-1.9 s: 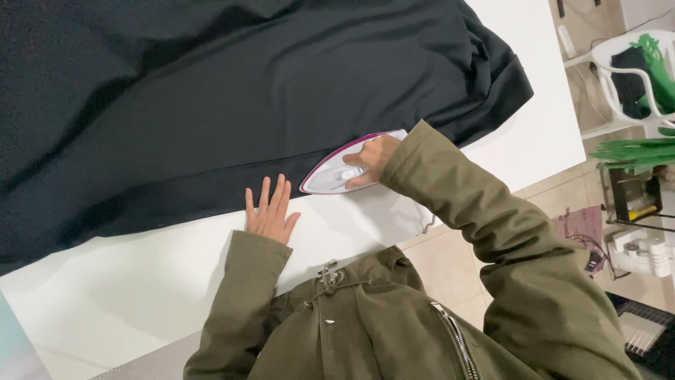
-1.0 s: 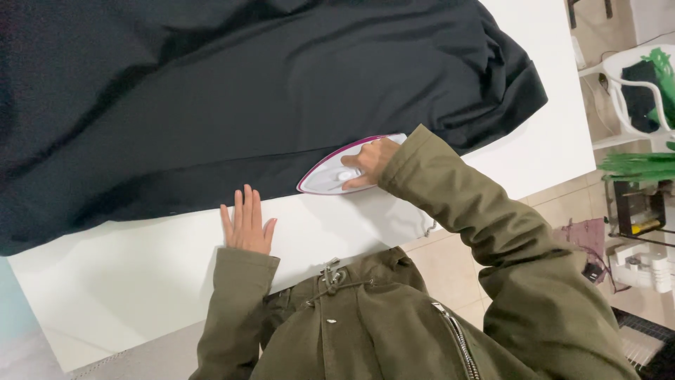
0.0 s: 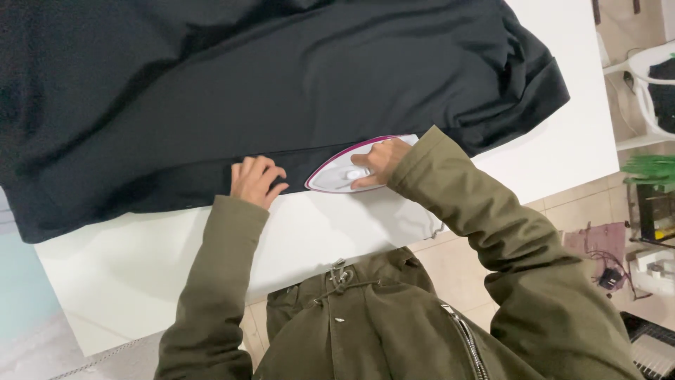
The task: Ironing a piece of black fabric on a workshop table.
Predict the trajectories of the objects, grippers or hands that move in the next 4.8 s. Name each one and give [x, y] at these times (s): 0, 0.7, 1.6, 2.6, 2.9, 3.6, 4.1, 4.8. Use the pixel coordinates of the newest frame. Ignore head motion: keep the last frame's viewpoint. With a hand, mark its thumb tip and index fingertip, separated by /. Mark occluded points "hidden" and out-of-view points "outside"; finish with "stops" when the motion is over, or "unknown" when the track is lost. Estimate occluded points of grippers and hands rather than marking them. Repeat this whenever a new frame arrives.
white and magenta iron: [353, 168] [352, 169] [346, 169] [335, 167] stops
black fabric: [262, 101] [260, 104] [258, 99] [256, 94] [256, 95] [332, 22] stops
left hand: [282, 187]/[279, 172] [283, 202]/[282, 197] [285, 200]/[284, 194] [282, 201]/[282, 190] [279, 198]/[278, 187] [275, 182]/[267, 156] [280, 181]/[272, 154] [280, 175]/[275, 147]
right hand: [355, 188]/[357, 161] [355, 189]/[357, 161] [345, 189]/[352, 163] [333, 186]/[338, 160] [332, 189]/[335, 162] [335, 182]/[341, 159] [334, 185]/[339, 158] [335, 179]/[337, 151]

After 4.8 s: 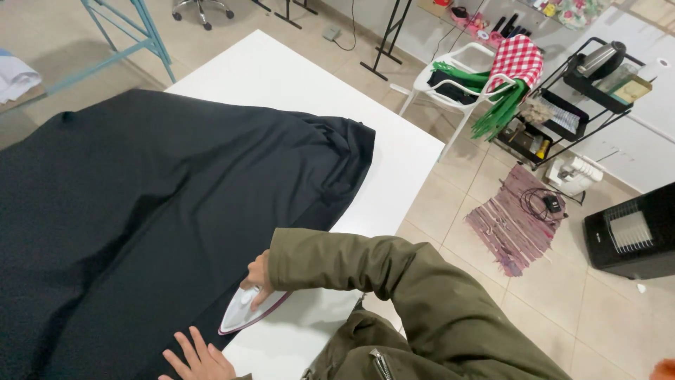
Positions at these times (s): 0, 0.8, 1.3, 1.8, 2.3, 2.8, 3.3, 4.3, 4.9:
white and magenta iron: [251, 303] [248, 308] [248, 309] [247, 307] [247, 308] [248, 304] [241, 293] [250, 296] [312, 221]
left hand: [211, 349]/[189, 330] [206, 350]/[186, 331] [206, 352]/[186, 332] [206, 351]/[186, 332] [205, 350]/[185, 331] [208, 346]/[189, 327] [207, 348]/[187, 330] [206, 352]/[184, 336] [233, 324]/[207, 310]
right hand: [254, 314]/[245, 290] [249, 318]/[240, 294] [250, 317]/[240, 295] [248, 319]/[241, 297] [248, 319]/[238, 296] [248, 314]/[239, 293] [242, 305]/[242, 279] [252, 310]/[251, 285] [314, 219]/[320, 212]

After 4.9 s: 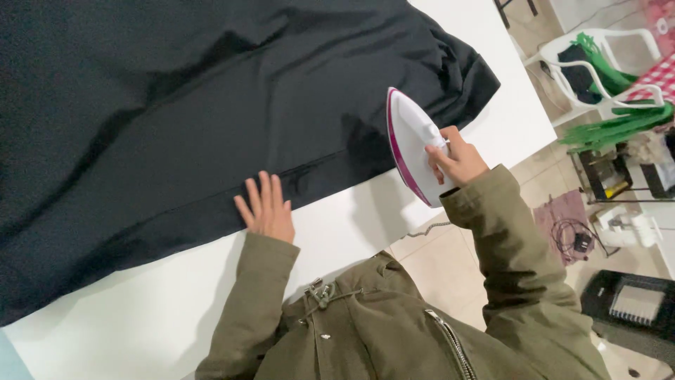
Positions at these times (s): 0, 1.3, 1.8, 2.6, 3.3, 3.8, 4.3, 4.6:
white and magenta iron: [419, 148] [359, 167] [382, 164] [362, 165] [361, 160] [350, 166] [328, 183] [320, 184]
left hand: [288, 201]/[272, 176] [329, 187]/[325, 159] [328, 186]/[327, 160] unknown
right hand: [425, 147]/[431, 144] [361, 165]/[372, 159] [387, 154]/[396, 153] [363, 157]/[373, 154] [361, 154]/[370, 151] [351, 164]/[361, 158] [329, 180]/[338, 176] [321, 184]/[332, 181]

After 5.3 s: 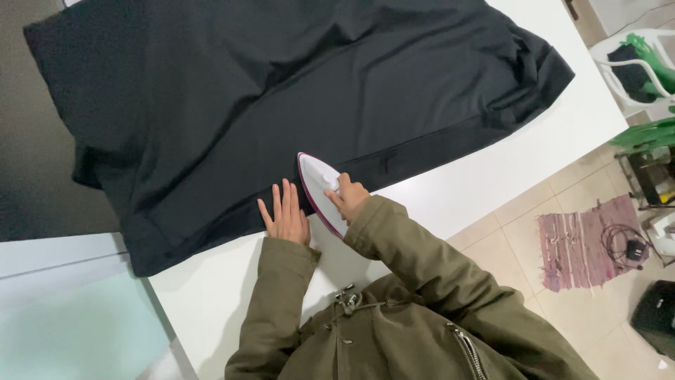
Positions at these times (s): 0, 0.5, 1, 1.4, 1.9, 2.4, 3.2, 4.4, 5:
white and magenta iron: [325, 192] [327, 194] [329, 190] [326, 194] [324, 196] [327, 193] [341, 187] [361, 188] [368, 184]
left hand: [301, 214]/[291, 186] [302, 210]/[297, 181] [305, 210]/[299, 181] [304, 212]/[297, 183] [300, 217]/[291, 187] [300, 217]/[290, 187] [306, 214]/[298, 184] [341, 197]/[331, 170] [342, 195]/[334, 168]
right hand: [326, 191]/[338, 187] [326, 189]/[342, 182] [327, 190]/[344, 184] [328, 193]/[343, 185] [327, 196]/[340, 189] [330, 193]/[342, 187] [345, 186]/[359, 179] [363, 181]/[375, 178] [372, 179]/[384, 177]

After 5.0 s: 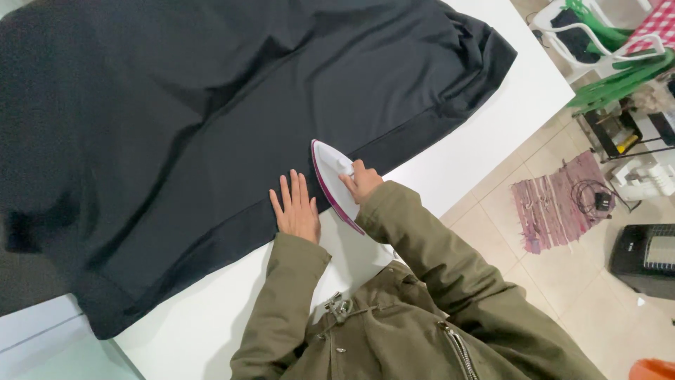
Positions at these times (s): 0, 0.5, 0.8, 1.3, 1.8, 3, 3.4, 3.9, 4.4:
white and magenta iron: [339, 182] [342, 183] [344, 181] [348, 177] [352, 175] [366, 178] [369, 179] [345, 183] [291, 209]
left hand: [314, 198]/[300, 174] [319, 198]/[304, 172] [324, 197]/[312, 171] [324, 198]/[312, 171] [324, 197]/[312, 171] [337, 196]/[326, 169] [334, 198]/[324, 172] [291, 219]/[281, 193] [234, 250]/[216, 229]
right hand: [342, 176]/[354, 172] [345, 176]/[357, 171] [347, 177]/[359, 173] [351, 172]/[364, 166] [356, 170]/[369, 166] [367, 170]/[379, 169] [370, 169]/[381, 167] [348, 174]/[359, 171] [301, 201]/[310, 190]

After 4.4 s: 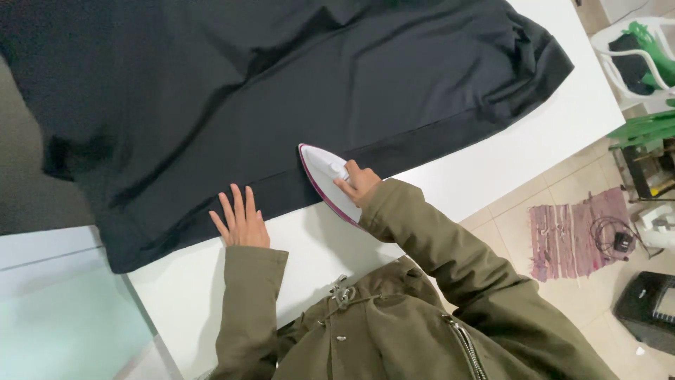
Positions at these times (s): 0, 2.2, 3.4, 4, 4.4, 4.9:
white and magenta iron: [331, 182] [549, 182] [528, 159] stops
black fabric: [264, 106] [264, 106] [274, 88] [212, 24] [167, 25] [244, 96]
right hand: [335, 179]/[344, 172] [529, 186]/[550, 183] [377, 131]/[371, 116] outside outside [422, 93]/[430, 80]

